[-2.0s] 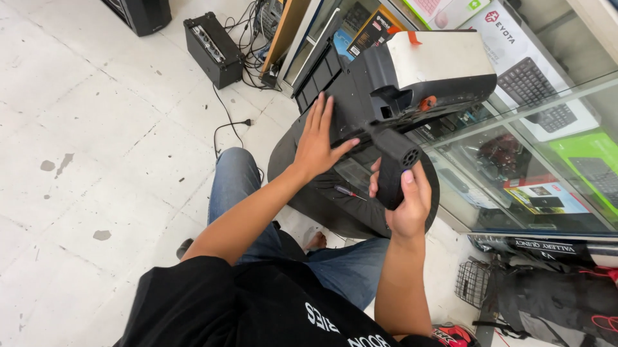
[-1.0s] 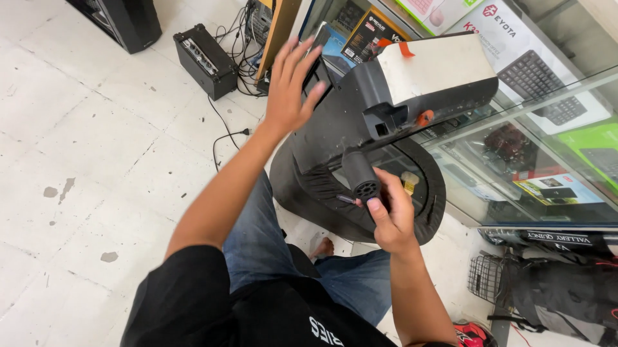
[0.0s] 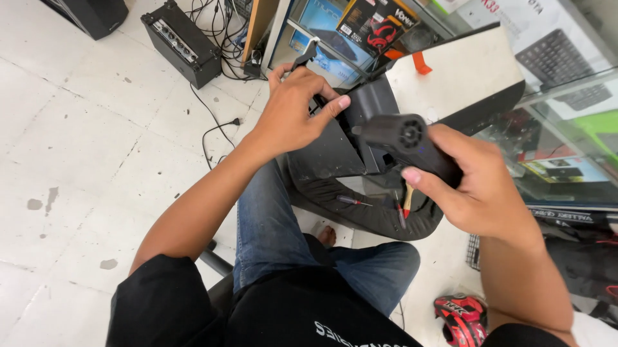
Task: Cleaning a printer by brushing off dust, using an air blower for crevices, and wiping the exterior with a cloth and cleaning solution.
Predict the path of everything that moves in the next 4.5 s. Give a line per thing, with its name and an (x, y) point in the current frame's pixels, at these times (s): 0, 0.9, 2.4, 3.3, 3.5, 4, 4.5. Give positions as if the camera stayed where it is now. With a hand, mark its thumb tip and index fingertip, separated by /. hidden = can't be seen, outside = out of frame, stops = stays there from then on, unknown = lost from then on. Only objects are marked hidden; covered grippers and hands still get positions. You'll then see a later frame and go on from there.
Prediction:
black and white printer: (396, 111) (402, 99) (399, 100) (391, 103) (389, 99) (386, 110) (386, 112)
black handheld air blower: (410, 145) (394, 121) (382, 104) (384, 115) (378, 106) (374, 88) (375, 97)
left hand: (347, 103)/(334, 109) (343, 100)/(333, 111) (346, 105)/(333, 114) (347, 104)/(332, 116) (345, 105)/(332, 114) (336, 92)/(333, 114) (339, 112)/(333, 116)
right hand: (407, 171)/(417, 159) (418, 122)/(396, 134) (391, 118)/(392, 123) (394, 127)/(398, 132) (390, 114)/(386, 115) (381, 102)/(398, 112) (381, 116)/(379, 115)

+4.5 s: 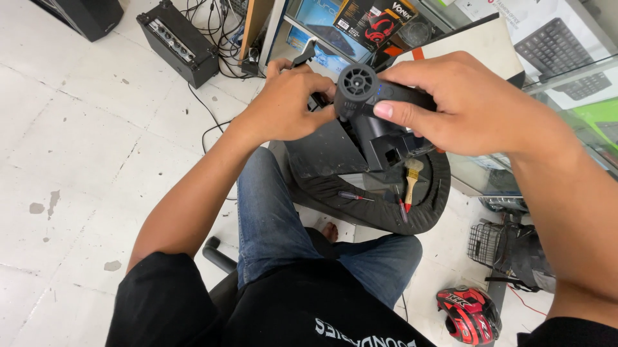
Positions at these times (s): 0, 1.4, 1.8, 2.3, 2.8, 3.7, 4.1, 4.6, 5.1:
black and white printer: (386, 106) (382, 129) (326, 98) (325, 93) (423, 131) (361, 94) (386, 87) (393, 146) (372, 166)
black handheld air blower: (375, 93) (404, 240) (397, 229) (418, 211) (458, 183) (440, 164) stops
left hand: (339, 108)/(333, 112) (366, 166)/(338, 140) (310, 170)/(284, 146) (317, 175)/(311, 176) (388, 181)/(384, 173) (287, 132)/(278, 129) (283, 127)/(297, 129) (273, 136)/(283, 133) (251, 141)/(253, 123)
right hand: (381, 112)/(379, 110) (417, 248)/(403, 232) (407, 237)/(398, 223) (427, 218)/(416, 210) (450, 185)/(464, 186) (542, 109)/(542, 98) (493, 32)/(494, 63) (536, 105)/(525, 111) (506, 173)/(475, 158)

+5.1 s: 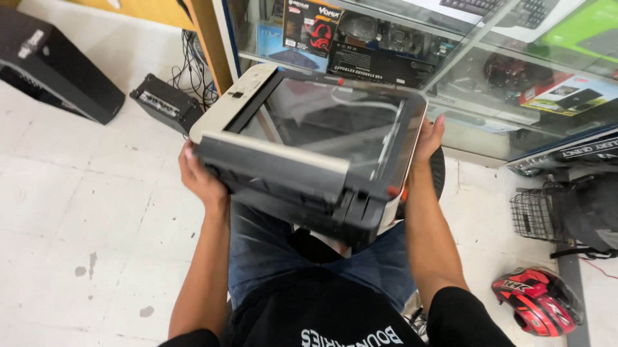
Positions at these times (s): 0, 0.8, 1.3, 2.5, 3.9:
black and white printer: (314, 149) (303, 125) (309, 118) (307, 126) (311, 111)
beige cleaning cloth: (411, 299) (411, 299) (411, 299) (411, 299) (502, 266)
left hand: (184, 152)/(189, 139) (183, 152)/(205, 137) (220, 146)/(240, 147) (253, 104)/(252, 102) (353, 175)/(346, 157)
right hand: (447, 115)/(410, 111) (395, 99)/(382, 97) (382, 69)/(373, 80) (397, 338)/(395, 340) (519, 272)/(526, 274)

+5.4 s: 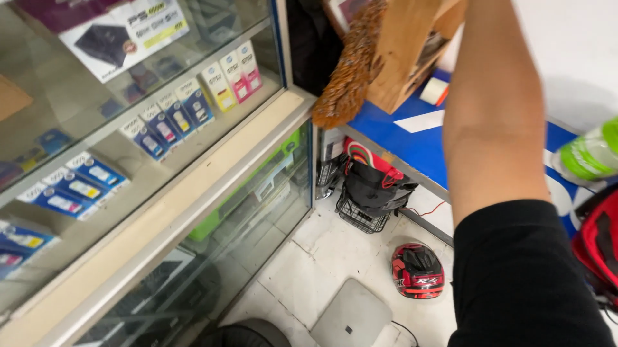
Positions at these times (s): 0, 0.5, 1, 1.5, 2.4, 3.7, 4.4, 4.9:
spray bottle of purple cleaner: hidden hidden (328, 278) outside outside outside outside outside

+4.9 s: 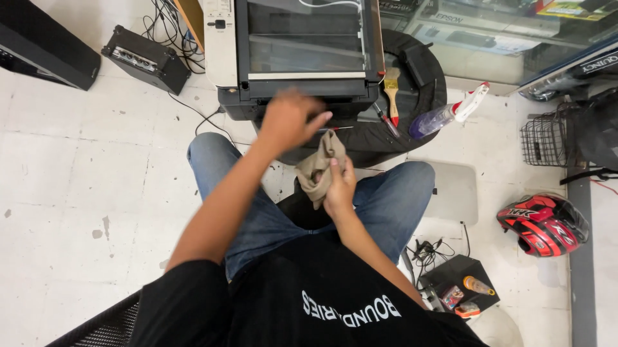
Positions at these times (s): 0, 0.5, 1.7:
beige cleaning cloth: (319, 169) (324, 143) (291, 137)
left hand: (330, 124)/(315, 120) (303, 90)/(313, 52) (308, 96)/(309, 53)
right hand: (336, 157)/(333, 154) (340, 125)/(344, 117) (325, 112)/(344, 104)

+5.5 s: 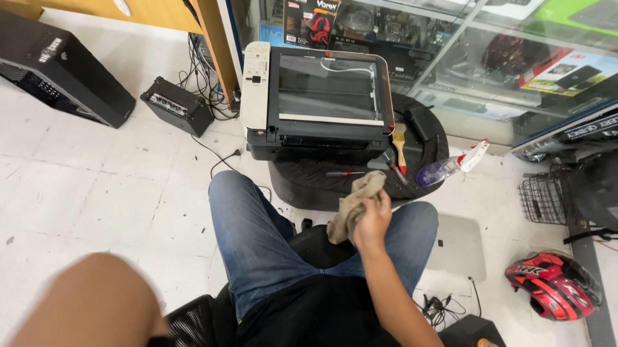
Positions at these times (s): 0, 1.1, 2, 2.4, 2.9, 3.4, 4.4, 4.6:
black and white printer: (317, 101) (317, 101) (311, 95) (318, 104) (349, 155) (341, 122) (317, 74) (316, 82)
beige cleaning cloth: (353, 204) (322, 191) (373, 169) (406, 147) (411, 77) (407, 67) (399, 45) (389, 67)
left hand: outside (325, 183)/(327, 185) (247, 99)/(245, 100) (239, 122)/(242, 127) (258, 192)/(286, 191) (249, 171)/(285, 177) (306, 171)/(246, 111) (306, 170)/(249, 113)
right hand: (364, 198)/(378, 186) (354, 190)/(362, 174) (369, 101)/(391, 120) (397, 97)/(396, 104) (415, 78)/(412, 88) (382, 34)/(387, 62) (403, 52)/(411, 44) (365, 80)/(373, 79)

